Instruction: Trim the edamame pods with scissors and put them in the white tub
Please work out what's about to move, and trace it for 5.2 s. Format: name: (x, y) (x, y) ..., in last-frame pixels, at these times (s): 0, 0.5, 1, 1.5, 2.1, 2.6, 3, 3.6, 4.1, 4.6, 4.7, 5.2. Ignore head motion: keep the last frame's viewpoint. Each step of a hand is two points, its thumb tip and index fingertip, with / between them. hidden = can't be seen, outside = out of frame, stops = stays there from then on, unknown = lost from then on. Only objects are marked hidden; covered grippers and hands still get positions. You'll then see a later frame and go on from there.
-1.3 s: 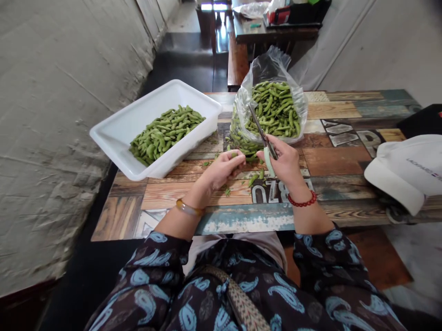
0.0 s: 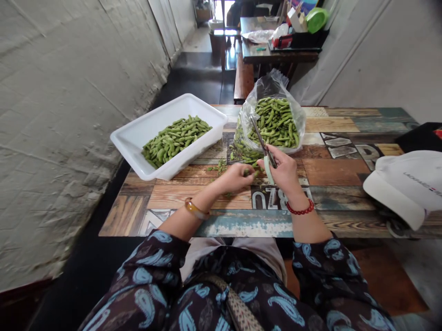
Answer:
scissors with pale green handles: (266, 151) (251, 164) (245, 169) (245, 169) (246, 170) (249, 164) (245, 169) (249, 163) (254, 160) (247, 166) stops
handful of edamame pods: (246, 172) (217, 159) (216, 164) (218, 164) (218, 165) (213, 159) (214, 162) (214, 158) (191, 155) (220, 164) (219, 163) (223, 170)
left hand: (255, 177)/(253, 180) (226, 158)/(224, 162) (230, 162)/(229, 164) (232, 166)/(233, 168) (233, 166)/(234, 168) (223, 156)/(220, 157) (228, 160)/(224, 160) (224, 156)/(222, 156) (196, 145)/(195, 136) (228, 159)/(231, 162) (227, 158)/(229, 162) (231, 159)/(233, 171)
right hand: (258, 160)/(262, 145) (248, 174)/(247, 159) (244, 182)/(241, 166) (244, 183)/(241, 166) (244, 182)/(242, 167) (246, 177)/(246, 159) (242, 182)/(241, 165) (246, 174)/(246, 160) (249, 168)/(250, 155) (244, 177)/(243, 160) stops

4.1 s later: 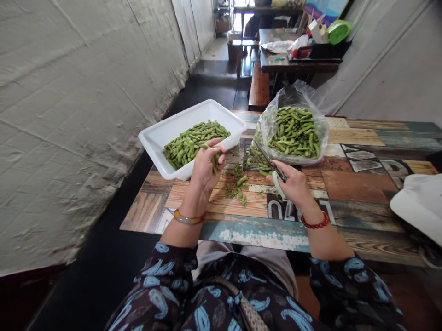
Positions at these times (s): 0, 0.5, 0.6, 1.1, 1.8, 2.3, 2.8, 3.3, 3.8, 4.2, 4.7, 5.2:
scissors with pale green handles: (274, 167) (266, 172) (266, 171) (266, 173) (269, 169) (264, 173) (265, 174) (265, 172) (266, 172) (268, 171) (270, 168) (273, 167)
handful of edamame pods: (215, 158) (242, 168) (241, 168) (244, 174) (238, 167) (240, 170) (240, 170) (239, 167) (240, 170) (235, 160) (208, 153) (242, 164)
left hand: (220, 149)/(219, 140) (251, 165)/(252, 167) (250, 164)/(251, 167) (253, 165)/(253, 176) (244, 157)/(246, 164) (252, 168)/(251, 173) (254, 170)/(251, 175) (246, 160)/(241, 161) (251, 165)/(246, 165) (241, 157)/(237, 157) (204, 128)/(205, 133) (244, 165)/(247, 149)
right hand: (268, 175)/(269, 162) (263, 183)/(263, 166) (262, 184)/(262, 166) (262, 185)/(261, 169) (266, 179)/(265, 165) (261, 186)/(260, 168) (262, 186)/(261, 171) (262, 185)/(262, 168) (262, 184)/(262, 169) (263, 180)/(264, 166) (265, 178)/(266, 164) (267, 176)/(269, 162)

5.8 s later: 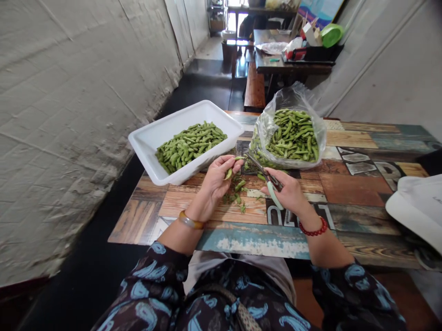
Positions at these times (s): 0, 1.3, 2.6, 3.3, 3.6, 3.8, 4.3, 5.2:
scissors with pale green handles: (267, 176) (261, 178) (264, 177) (262, 176) (264, 173) (266, 173) (249, 174) (266, 171)
handful of edamame pods: (231, 169) (238, 173) (238, 178) (237, 170) (236, 176) (235, 177) (244, 181) (252, 172)
left hand: (239, 159)/(236, 159) (253, 171)/(254, 174) (252, 170)/(249, 173) (254, 172)/(254, 173) (245, 168)/(245, 167) (238, 167)/(241, 160) (247, 168)/(250, 166) (262, 174)/(261, 173)
right hand: (261, 187)/(262, 170) (259, 191)/(258, 174) (260, 190)/(260, 172) (260, 190)/(259, 174) (261, 186)/(261, 171) (262, 183)/(262, 169) (246, 188)/(248, 169) (254, 179)/(260, 165)

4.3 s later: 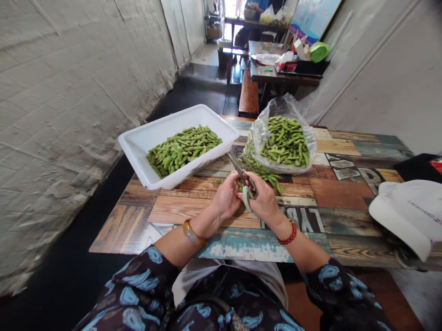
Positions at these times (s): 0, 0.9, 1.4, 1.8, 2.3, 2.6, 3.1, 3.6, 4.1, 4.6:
scissors with pale green handles: (244, 179) (260, 176) (259, 183) (255, 189) (254, 189) (257, 182) (255, 184) (254, 187) (253, 183) (252, 181)
handful of edamame pods: (238, 186) (247, 177) (238, 174) (232, 175) (232, 176) (230, 179) (234, 176) (232, 175) (233, 177) (231, 180)
left hand: (241, 173)/(245, 171) (256, 179)/(256, 178) (247, 174)/(242, 174) (246, 173)/(241, 176) (245, 174)/(241, 176) (241, 168)/(236, 171) stops
right hand: (241, 193)/(242, 174) (249, 183)/(254, 170) (251, 193)/(252, 172) (249, 199)/(249, 179) (248, 200)/(246, 182) (252, 192)/(248, 181) (250, 198)/(246, 184) (250, 200)/(244, 186) (248, 197)/(250, 179) (250, 195)/(250, 179)

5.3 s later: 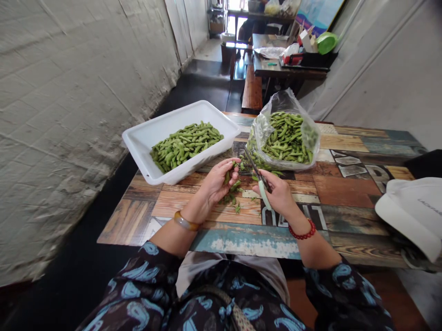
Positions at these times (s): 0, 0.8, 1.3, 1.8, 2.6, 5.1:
scissors with pale green handles: (260, 177) (271, 172) (273, 168) (266, 172) (256, 178) hidden
handful of edamame pods: (230, 174) (243, 177) (246, 177) (237, 174) (231, 172) hidden
left hand: (237, 164)/(240, 161) (240, 168)/(241, 170) (254, 175)/(253, 176) (245, 167)/(242, 169) (245, 169)/(241, 172) (236, 179)/(233, 181)
right hand: (252, 188)/(255, 171) (255, 183)/(261, 169) (258, 178)/(263, 166) unknown

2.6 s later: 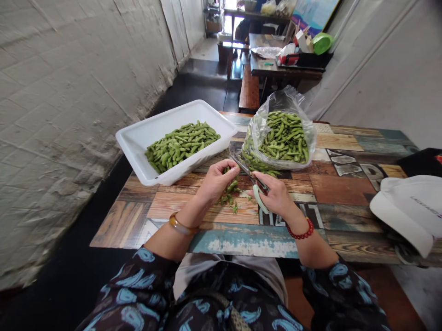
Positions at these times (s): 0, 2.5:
left hand: (242, 169)/(238, 172) (233, 179)/(229, 181)

